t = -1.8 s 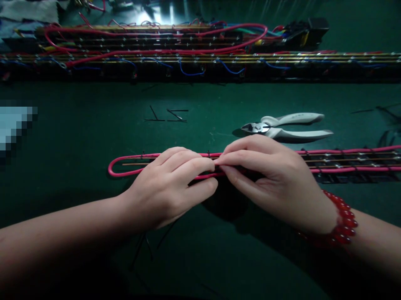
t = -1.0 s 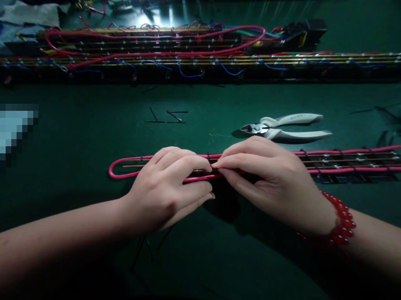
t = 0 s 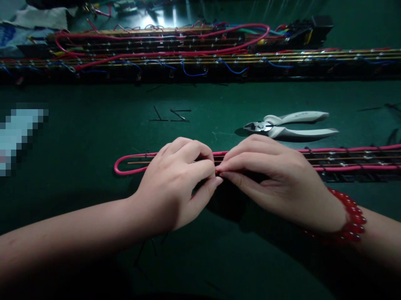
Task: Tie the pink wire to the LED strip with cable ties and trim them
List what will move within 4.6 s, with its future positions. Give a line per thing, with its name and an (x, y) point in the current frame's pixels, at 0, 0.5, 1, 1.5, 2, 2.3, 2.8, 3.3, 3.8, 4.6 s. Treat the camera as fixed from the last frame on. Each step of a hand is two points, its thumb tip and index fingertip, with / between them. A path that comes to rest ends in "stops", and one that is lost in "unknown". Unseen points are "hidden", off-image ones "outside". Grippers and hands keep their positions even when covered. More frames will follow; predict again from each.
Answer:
black cable tie: (217, 171) (221, 173) (220, 172) (220, 171) (222, 171) (219, 171) (220, 170) (221, 172) (219, 170) (222, 164)
left hand: (215, 175)/(207, 180) (218, 180)/(214, 179) (218, 181)/(212, 179) (219, 181)/(212, 181) (207, 178)/(211, 181) (208, 175)/(211, 172) (212, 174)/(213, 174) (213, 170)/(211, 172) (213, 172)/(212, 172) (212, 170)/(215, 161)
right hand: (225, 170)/(218, 175) (226, 175)/(224, 175) (226, 171)/(221, 172) (226, 168)/(223, 171) (227, 167)/(224, 171) (226, 168)/(222, 170) (228, 166)/(224, 169) (225, 170)/(223, 170) stops

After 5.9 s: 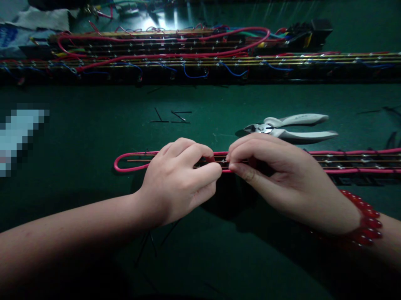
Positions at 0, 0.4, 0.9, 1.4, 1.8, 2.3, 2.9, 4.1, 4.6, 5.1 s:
LED strip with pink wire: (261, 162) (261, 162) (260, 162) (262, 162) (263, 162) (263, 162) (266, 161) (271, 163) (275, 168) (279, 165)
black cable tie: (224, 163) (227, 162) (221, 170) (220, 175) (218, 177) (221, 179) (225, 181) (226, 175) hidden hidden
left hand: (212, 171)/(209, 174) (211, 171)/(210, 171) (212, 173)/(209, 174) (209, 173)/(212, 173) (207, 175)/(210, 174) (205, 172)/(211, 170) (198, 173)/(208, 156) (199, 168)/(207, 158) (208, 175)/(215, 162) (203, 172)/(208, 155)
right hand: (234, 164)/(229, 172) (229, 169)/(224, 172) (227, 171)/(221, 173) (227, 178)/(220, 181) (226, 180)/(221, 183) (228, 181)/(225, 188) (229, 170)/(215, 154) (229, 189)/(230, 193) (224, 178)/(216, 163) (225, 172)/(218, 158)

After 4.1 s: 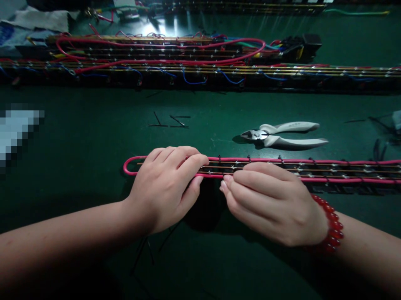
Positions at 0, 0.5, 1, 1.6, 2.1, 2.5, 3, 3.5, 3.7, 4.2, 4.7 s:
left hand: (197, 173)/(205, 163) (205, 180)/(213, 167) (201, 177)/(205, 160) (193, 207)/(185, 212) (216, 211)/(199, 207) (215, 210)/(209, 206) (218, 218)/(206, 210) (214, 213)/(206, 209) (211, 212)/(209, 207) (212, 208)/(209, 205) (211, 199)/(204, 198)
right hand: (226, 194)/(227, 198) (221, 183)/(213, 168) (222, 177)/(216, 164) (220, 175)/(211, 160) (220, 174)/(211, 159) (220, 175)/(211, 160) (220, 176)/(210, 160) (219, 177)/(210, 160) (220, 177)/(210, 160) (219, 178)/(209, 161) (220, 189)/(211, 185)

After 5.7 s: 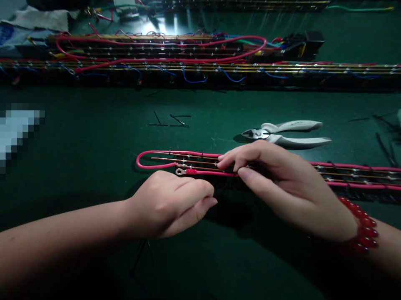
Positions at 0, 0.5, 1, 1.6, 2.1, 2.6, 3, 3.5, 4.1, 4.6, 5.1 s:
LED strip with pink wire: (272, 170) (273, 175) (276, 179) (275, 179) (276, 179) (277, 179) (277, 179) (276, 178) (275, 179) (273, 179) (272, 176)
black cable tie: (234, 175) (231, 171) (232, 157) (220, 168) stops
left hand: (209, 201)/(208, 198) (198, 178)/(207, 161) (203, 185)/(213, 170) (202, 185)/(213, 169) (205, 187)/(216, 172) (202, 187)/(221, 182) (206, 192)/(220, 192) (206, 192)/(217, 194) (207, 192)/(217, 192) stops
right hand: (238, 167)/(228, 170) (252, 144)/(248, 151) (248, 145)/(246, 147) (228, 172)/(222, 175) stops

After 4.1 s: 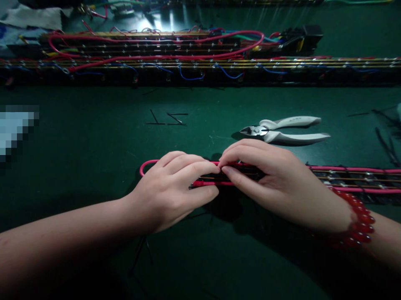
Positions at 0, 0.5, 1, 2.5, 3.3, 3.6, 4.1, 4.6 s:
black cable tie: (221, 168) (220, 169) (219, 167) (215, 172) (211, 172) (213, 172) (210, 166) (209, 166)
left hand: (205, 190)/(215, 190) (204, 189)/(213, 189) (203, 190)/(213, 189) (216, 184)/(212, 185) (212, 179)/(209, 179) (211, 179)/(209, 179) (203, 193)/(208, 197) (206, 198)/(210, 200)

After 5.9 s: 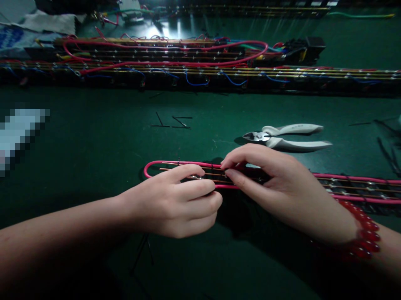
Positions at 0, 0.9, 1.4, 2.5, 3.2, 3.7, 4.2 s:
left hand: (205, 207)/(209, 208) (209, 203)/(208, 204) (209, 202)/(209, 203) (208, 201)/(208, 203) (190, 191)/(209, 195) (198, 190)/(210, 189) (204, 197)/(213, 198)

